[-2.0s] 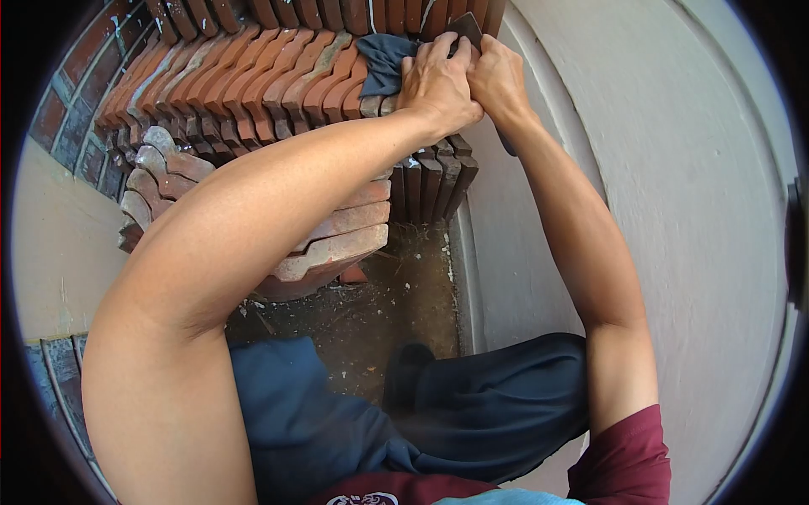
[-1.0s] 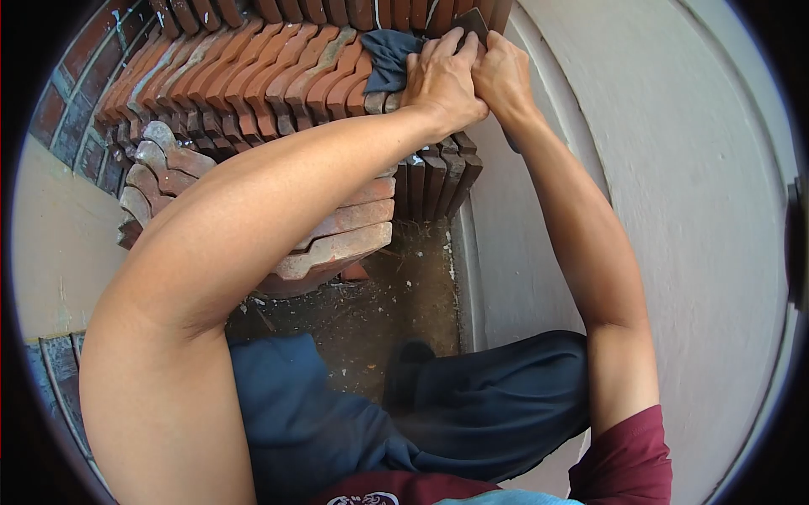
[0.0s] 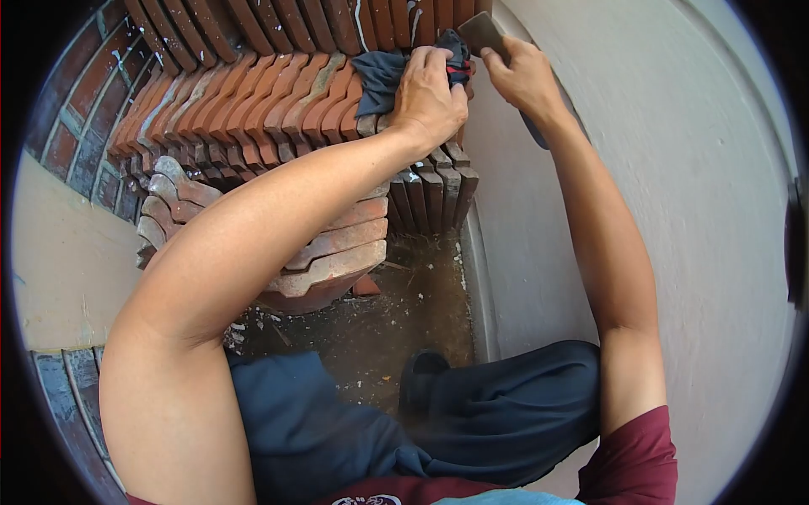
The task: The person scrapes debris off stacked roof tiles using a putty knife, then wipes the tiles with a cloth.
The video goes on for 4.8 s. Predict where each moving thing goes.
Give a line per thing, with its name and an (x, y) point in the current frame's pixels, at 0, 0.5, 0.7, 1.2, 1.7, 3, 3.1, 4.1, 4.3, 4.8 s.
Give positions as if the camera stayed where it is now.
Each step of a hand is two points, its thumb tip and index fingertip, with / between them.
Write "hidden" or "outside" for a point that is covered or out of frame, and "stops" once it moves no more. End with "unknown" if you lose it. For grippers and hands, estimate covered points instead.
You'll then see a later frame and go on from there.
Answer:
putty knife with black and blue handle: (485, 40) (461, 44) (456, 38) (452, 46) (454, 46) (510, 54) (504, 53) (505, 95) (491, 77) (512, 60)
dark blue-grey cloth with red stripe: (394, 76) (390, 77) (390, 78) (387, 78) (389, 77) (438, 78) (440, 78) (407, 69) (402, 69) (401, 82)
left hand: (457, 82)/(446, 54) (455, 83)/(450, 60) (454, 82)/(449, 56) (454, 87)/(453, 63) (458, 87)/(458, 59) (442, 59)/(421, 56) (441, 58)/(424, 57) (399, 38)/(412, 31) (390, 35)/(404, 27) (405, 44)/(395, 53)
right hand: (486, 50)/(496, 55) (466, 60)/(474, 61) (463, 52)/(470, 56) (461, 71)/(466, 65) (467, 70)/(470, 60) (507, 64)/(506, 70) (501, 62)/(501, 71) (493, 14)/(479, 49) (468, 27)/(477, 53) (492, 5)/(486, 14)

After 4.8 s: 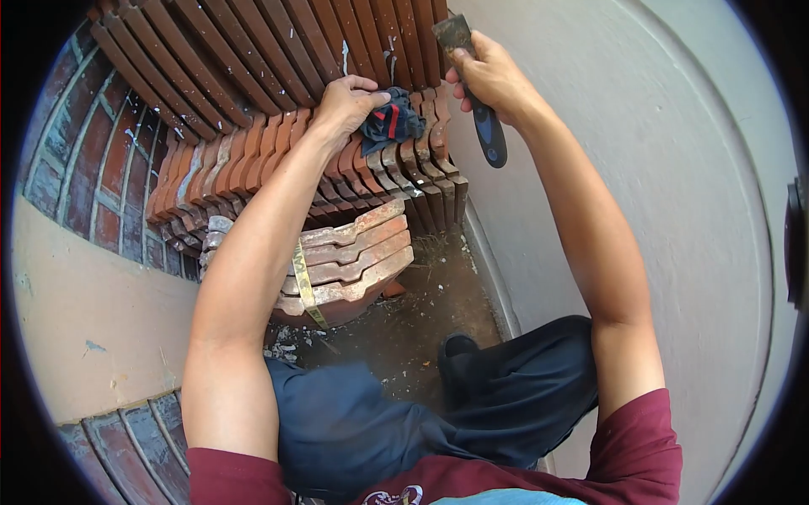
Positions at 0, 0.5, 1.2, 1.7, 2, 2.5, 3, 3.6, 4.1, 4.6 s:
putty knife with black and blue handle: (474, 91) (513, 117) (455, 88) (433, 87) (429, 82) (427, 78) (428, 77) (426, 80) (444, 75) (428, 83)
dark blue-grey cloth with red stripe: (392, 121) (402, 107) (411, 115) (420, 112) (410, 109) (390, 108) (385, 109) (381, 112) (415, 109) (417, 109)
left hand: (389, 90)/(382, 97) (392, 78)/(389, 72) (401, 86)/(393, 78) (411, 85)/(407, 76) (426, 91)/(418, 81) (445, 95)/(422, 82) (444, 93)/(425, 81) (438, 95)/(422, 83) (410, 95)/(405, 80) (406, 80)/(404, 80)
right hand: (451, 50)/(447, 56) (514, 82)/(502, 90) (462, 97)/(463, 106) (442, 95)/(441, 100) (439, 95)/(438, 98) (436, 96)/(439, 98) (435, 93)/(434, 92) (434, 98)/(436, 98) (445, 87)/(447, 92) (434, 92)/(435, 96)

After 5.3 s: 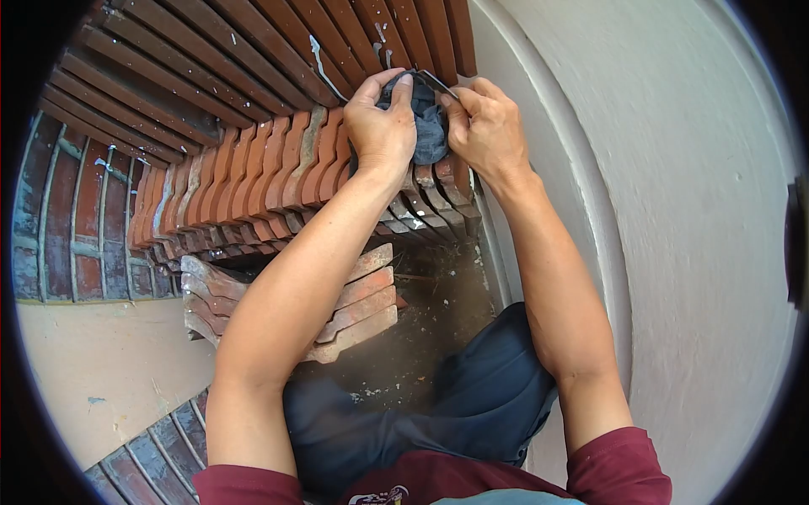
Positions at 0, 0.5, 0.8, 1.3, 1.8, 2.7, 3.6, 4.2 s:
putty knife with black and blue handle: (439, 86) (434, 87) (433, 83) (434, 74) (455, 69) (429, 45) (426, 37) (438, 65)
dark blue-grey cloth with red stripe: (422, 124) (424, 125) (425, 128) (383, 119) (383, 118) (405, 72) (387, 83) (386, 114)
left hand: (406, 78)/(402, 73) (409, 79)/(409, 74) (422, 81)/(410, 73) (453, 84)/(418, 72) (463, 92)/(434, 70) (424, 68)/(399, 38) (441, 76)/(408, 37) (452, 94)/(422, 66)
right hand: (448, 100)/(446, 100) (448, 103)/(446, 97) (454, 102)/(448, 95) (446, 105)/(447, 101) (462, 94)/(463, 99) (428, 65)/(438, 75) (432, 58)/(443, 68) (445, 84)/(456, 92)

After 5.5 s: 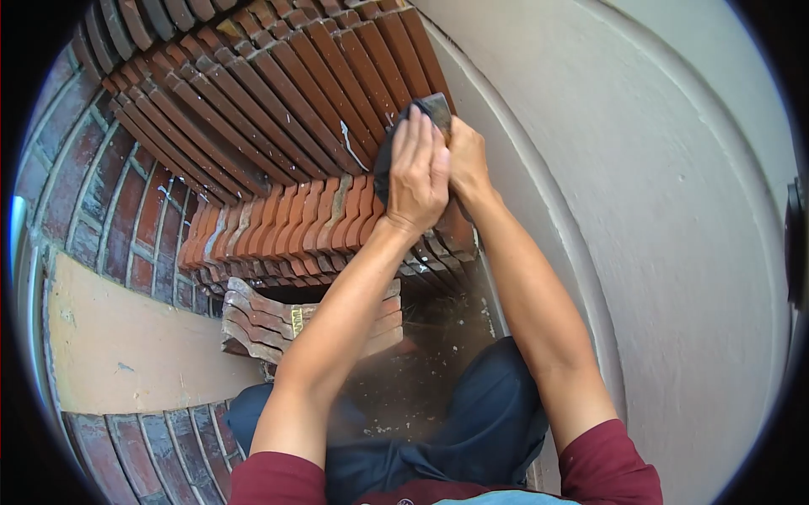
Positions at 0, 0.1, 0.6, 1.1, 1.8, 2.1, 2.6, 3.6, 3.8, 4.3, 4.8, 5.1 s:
putty knife with black and blue handle: (437, 114) (421, 78) (407, 60) (407, 61) (432, 80) (446, 104) (455, 148) (444, 154) (484, 157) (497, 168) (524, 168) (493, 174)
dark blue-grey cloth with red stripe: (393, 145) (388, 83) (390, 63) (380, 66) (370, 132) (392, 143) (399, 183) (370, 184) (367, 180) (375, 186) (404, 132) (362, 193)
left hand: (439, 145)/(433, 118) (423, 113)/(417, 85) (413, 95)/(404, 71) (415, 98)/(399, 66) (433, 103)/(411, 77) (449, 131)/(426, 100) (463, 166)/(448, 148) (429, 169)/(431, 160) (410, 130)/(413, 125) (447, 164)/(450, 162) (392, 107)/(402, 100) (421, 172)/(421, 167)
right hand: (428, 124)/(440, 133) (411, 92)/(426, 103) (404, 82)/(422, 91) (400, 80)/(421, 89) (425, 93)/(440, 100) (438, 115)/(451, 119) (456, 157)/(468, 157) (450, 164)/(463, 162) (472, 159)/(486, 162) (489, 165)/(496, 170) (515, 168)/(523, 178) (496, 180)/(504, 185)

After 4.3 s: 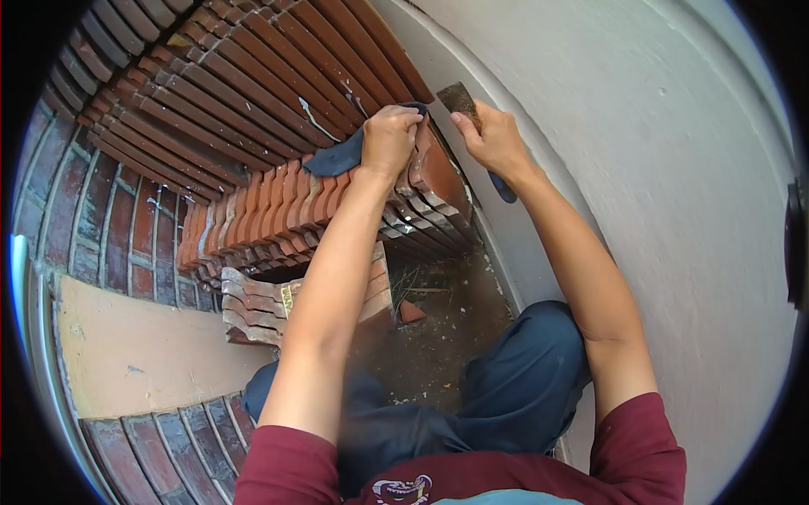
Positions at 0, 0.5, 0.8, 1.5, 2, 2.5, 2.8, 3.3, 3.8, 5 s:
putty knife with black and blue handle: (465, 114) (491, 108) (460, 120) (402, 121) (401, 117) (398, 125) (411, 97) (458, 110) hidden hidden
dark blue-grey cloth with red stripe: (346, 154) (354, 93) (331, 161) stops
left hand: (414, 120)/(418, 118) (340, 73)/(347, 64) (388, 132)/(389, 128) (386, 139)/(376, 130) (384, 139)/(372, 130) (371, 137)/(366, 129) (385, 129)/(376, 122) (392, 116)/(376, 115) (385, 111)/(370, 111) (409, 123)/(403, 119)
right hand: (455, 112)/(466, 116) (480, 109)/(493, 119) (464, 126)/(475, 130) (413, 135)/(418, 133) (419, 130)/(416, 127) (419, 134)/(416, 130) (422, 113)/(425, 112) (436, 17)/(435, 21) (435, 45)/(435, 48) (432, 58)/(432, 61)

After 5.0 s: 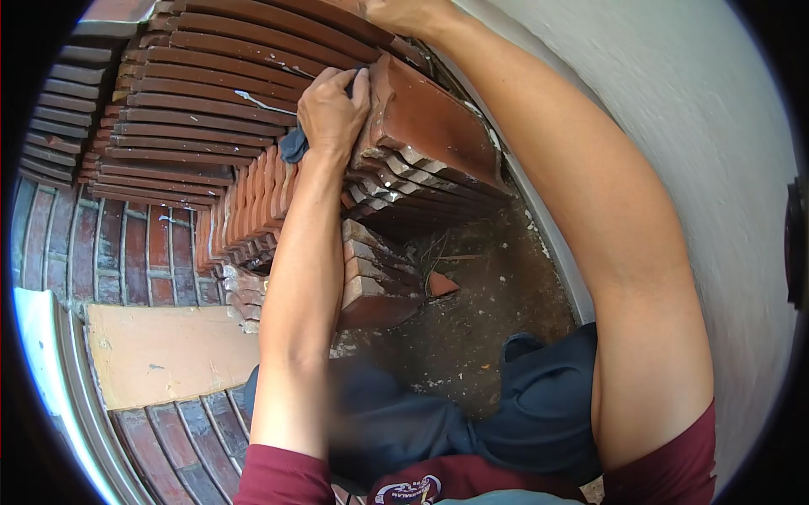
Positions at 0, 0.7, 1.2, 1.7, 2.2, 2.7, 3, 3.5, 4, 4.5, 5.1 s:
putty knife with black and blue handle: hidden outside (355, 7) (311, 51) (299, 48) (287, 43) (290, 45) (285, 40) (296, 39) (290, 44) (268, 37)
dark blue-grey cloth with red stripe: (298, 140) (298, 137) (302, 87) (332, 112) stops
left hand: (361, 72)/(358, 70) (353, 73)/(349, 66) (284, 79)/(283, 71) (298, 65)/(312, 64) (282, 60)/(307, 60) (270, 58)/(299, 56) (271, 58)/(301, 56) (265, 55)/(294, 53) (276, 56)/(303, 52) (267, 58)/(299, 57) (246, 56)/(277, 48)
right hand: outside outside outside (312, 60)/(322, 46) (294, 59)/(310, 46) (283, 54)/(301, 41) (285, 55)/(303, 42) (281, 52)/(299, 39) (291, 53)/(313, 45) (282, 55)/(306, 46) (264, 51)/(287, 37)

